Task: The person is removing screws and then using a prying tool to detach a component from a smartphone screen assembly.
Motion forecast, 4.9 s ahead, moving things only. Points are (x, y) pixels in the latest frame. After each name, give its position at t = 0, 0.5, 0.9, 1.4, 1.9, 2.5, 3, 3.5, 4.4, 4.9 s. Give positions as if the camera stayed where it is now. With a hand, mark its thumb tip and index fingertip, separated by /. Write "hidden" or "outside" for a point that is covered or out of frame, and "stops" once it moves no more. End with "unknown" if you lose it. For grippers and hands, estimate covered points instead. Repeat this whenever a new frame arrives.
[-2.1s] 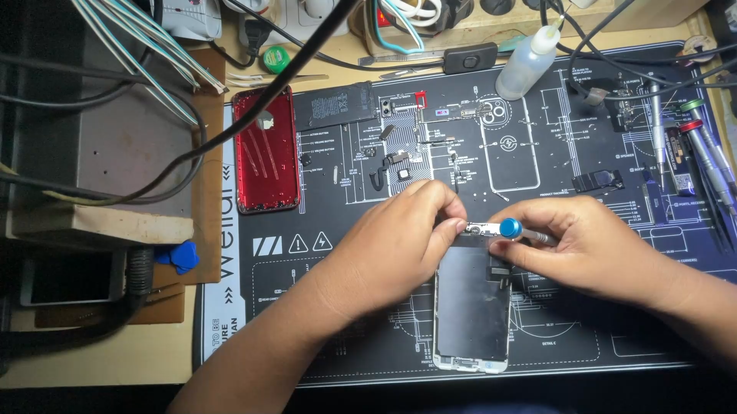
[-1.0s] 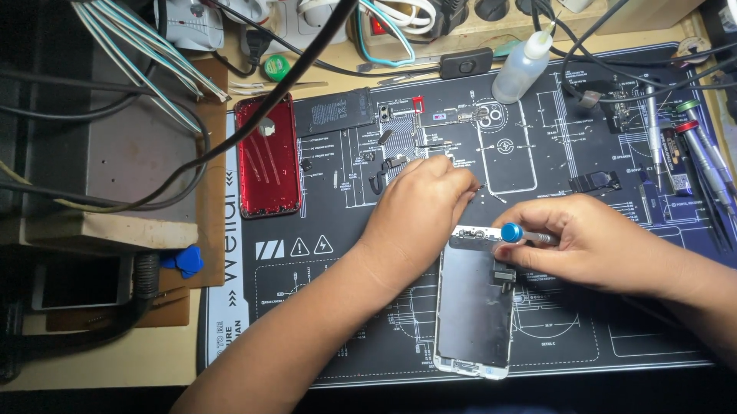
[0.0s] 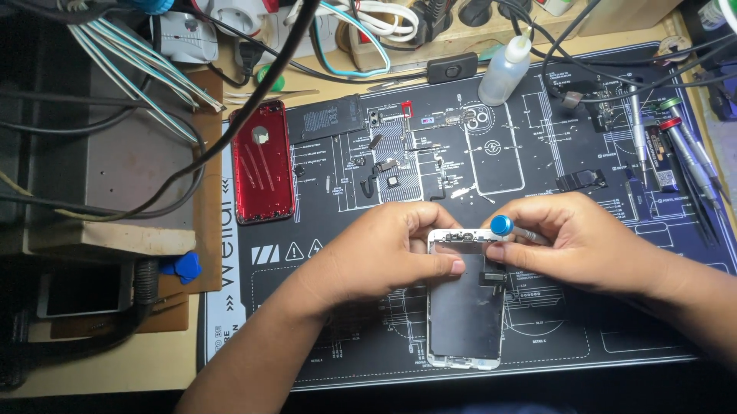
blue-capped screwdriver: (518, 231) (519, 224) (517, 223) (633, 202) (703, 173) outside (669, 129) (668, 144) stops
red-capped screwdriver: (686, 158) (686, 158) (686, 158) (686, 158) (686, 158) (686, 158) (686, 158) (692, 128) (659, 149) hidden
green-capped screwdriver: (689, 139) (689, 139) (689, 139) (689, 139) (689, 139) (696, 125) (693, 119) stops
left hand: (463, 268)/(460, 248) (460, 262)/(462, 235) (459, 262)/(460, 240) (453, 257)/(464, 239) (452, 253)/(458, 233) (454, 255)/(457, 235) (452, 255)/(458, 233) stops
right hand: (491, 257)/(481, 248) (496, 247)/(479, 237) (497, 243)/(476, 227) (599, 211)/(572, 200) unknown

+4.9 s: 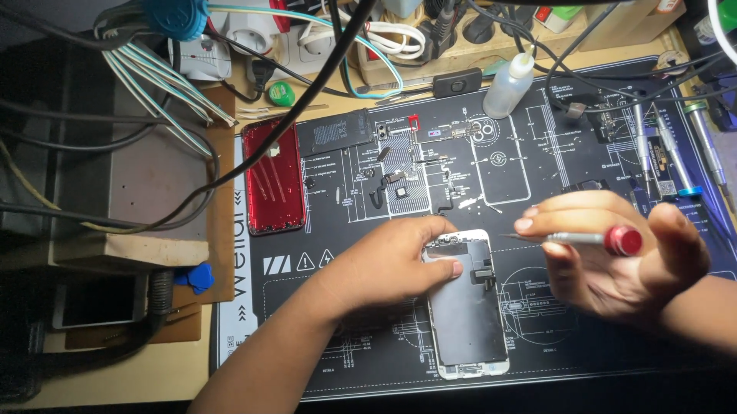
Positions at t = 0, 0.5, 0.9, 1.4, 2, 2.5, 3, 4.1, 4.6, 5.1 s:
red-capped screwdriver: (585, 238) (553, 246) (524, 199) (490, 209) (504, 188) (473, 179) (492, 191) (481, 239) (479, 241) (485, 244)
right hand: (558, 243)/(663, 223) (578, 257)/(543, 248) (542, 204)/(539, 203) (507, 216)/(510, 209) (529, 200)/(539, 197) (562, 186)/(556, 203) (530, 222)/(553, 175) (489, 260)/(540, 256) (496, 261)/(539, 258) (488, 259)/(536, 252)

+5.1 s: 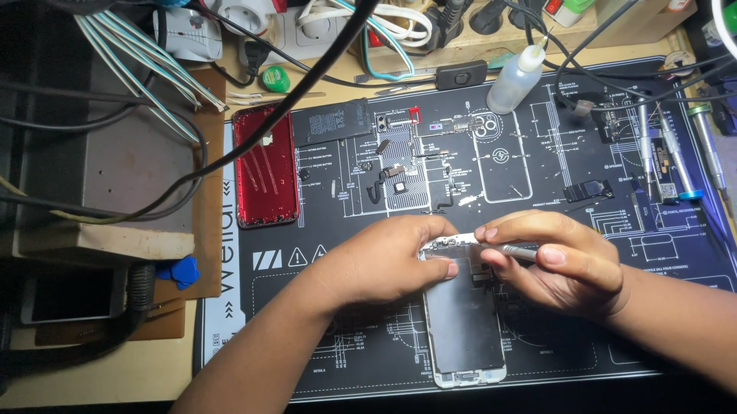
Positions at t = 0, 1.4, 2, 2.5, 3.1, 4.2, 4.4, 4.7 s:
red-capped screwdriver: (519, 251) hidden (584, 221) (543, 259) (587, 299) hidden hidden outside
left hand: (455, 267)/(459, 251) (456, 273)/(459, 252) (454, 272)/(458, 252) (454, 273)/(458, 253) (452, 274)/(453, 257) (455, 287)/(451, 279) (457, 287)/(442, 277) (455, 287)/(456, 243)
right hand: (493, 261)/(548, 256) (527, 237)/(651, 188) (518, 192)/(525, 187) (500, 215)/(496, 209) (523, 219)/(510, 210) (639, 237)/(634, 215) (636, 208)/(627, 186) (673, 174)/(653, 162)

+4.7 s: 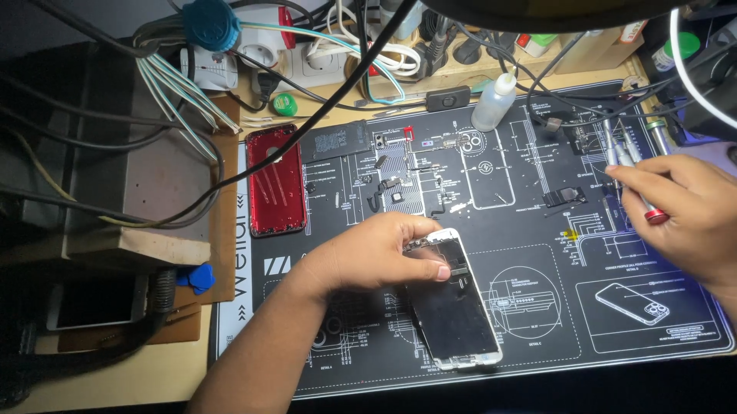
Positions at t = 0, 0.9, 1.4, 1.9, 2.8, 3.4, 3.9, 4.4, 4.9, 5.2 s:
white-framed phone screen assembly: (453, 299) (453, 297) (453, 297) (452, 296) (427, 295) (416, 299) stops
blue-capped screwdriver: (631, 147) (631, 147) (631, 147) (635, 164) (488, 220) (475, 259) (476, 261) (478, 262) (490, 258) (476, 260)
red-capped screwdriver: (639, 197) (662, 153) (653, 150) (641, 158) stops
left hand: (446, 276)/(447, 241) (444, 273)/(440, 228) (445, 272)/(438, 226) (444, 273)/(437, 226) (426, 270)/(424, 233) (429, 275)/(412, 265) (429, 274)/(430, 256) (430, 274)/(419, 267) (431, 272)/(409, 261) (431, 272)/(405, 263)
right hand: (631, 177)/(613, 167) (651, 155)/(641, 143) (641, 160)/(650, 164) (653, 167)/(674, 169) (520, 241)/(505, 228) (497, 271)/(472, 258) (497, 271)/(474, 260) stops

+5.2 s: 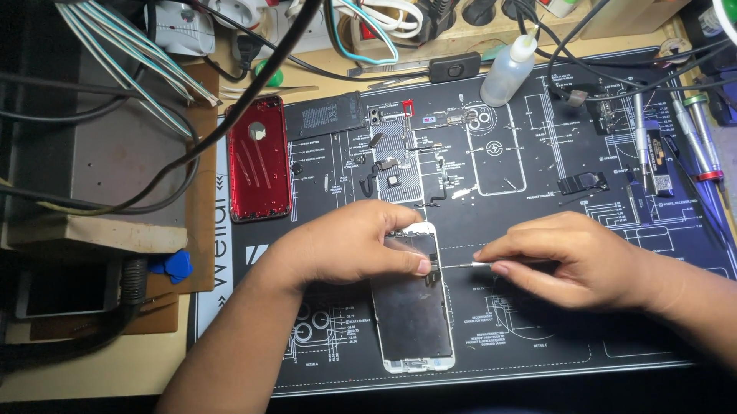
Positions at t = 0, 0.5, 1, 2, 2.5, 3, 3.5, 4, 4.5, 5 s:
blue-capped screwdriver: (484, 265) (492, 265) (485, 263) (484, 254) (474, 230) (477, 239) (480, 250) (483, 261) (486, 294) (484, 320)
left hand: (429, 269)/(400, 258) (430, 270)/(410, 263) (429, 269)/(404, 262) (429, 269)/(397, 258) (431, 268)/(408, 261) (432, 268)/(411, 262) (431, 268)/(406, 262) (423, 268)/(411, 260) (415, 270)/(395, 260) (397, 294)/(393, 259)
right hand: (500, 272)/(479, 261) (503, 283)/(477, 261) (504, 270)/(480, 260) (518, 266)/(484, 251) (521, 243)/(482, 227) (511, 260)/(469, 223) (516, 273)/(470, 223) (507, 272)/(466, 256) (503, 297)/(462, 294) (520, 312)/(468, 320)

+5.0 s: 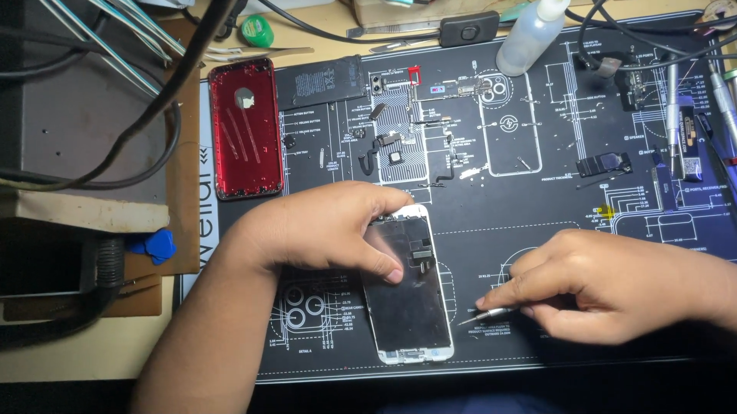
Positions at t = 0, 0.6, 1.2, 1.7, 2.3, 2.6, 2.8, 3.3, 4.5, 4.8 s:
blue-capped screwdriver: (493, 313) (485, 319) (490, 318) (489, 322) (483, 325) (486, 322) (486, 322) (483, 323) (484, 321) (474, 324)
left hand: (398, 283)/(394, 244) (399, 273)/(422, 235) (400, 272)/(423, 232) (398, 271)/(426, 231) (399, 271)/(425, 230) (400, 270)/(423, 224) (400, 271)/(423, 230) (399, 271)/(416, 233) (401, 272)/(418, 233) (400, 271)/(423, 230)
right hand: (532, 306)/(475, 312) (525, 319)/(468, 314) (522, 318)/(470, 309) (525, 318)/(476, 312) (527, 333)/(476, 317) (512, 325)/(480, 318) (511, 334)/(482, 318) (509, 329)/(476, 317) (502, 331)/(473, 312) (510, 325)/(475, 319)

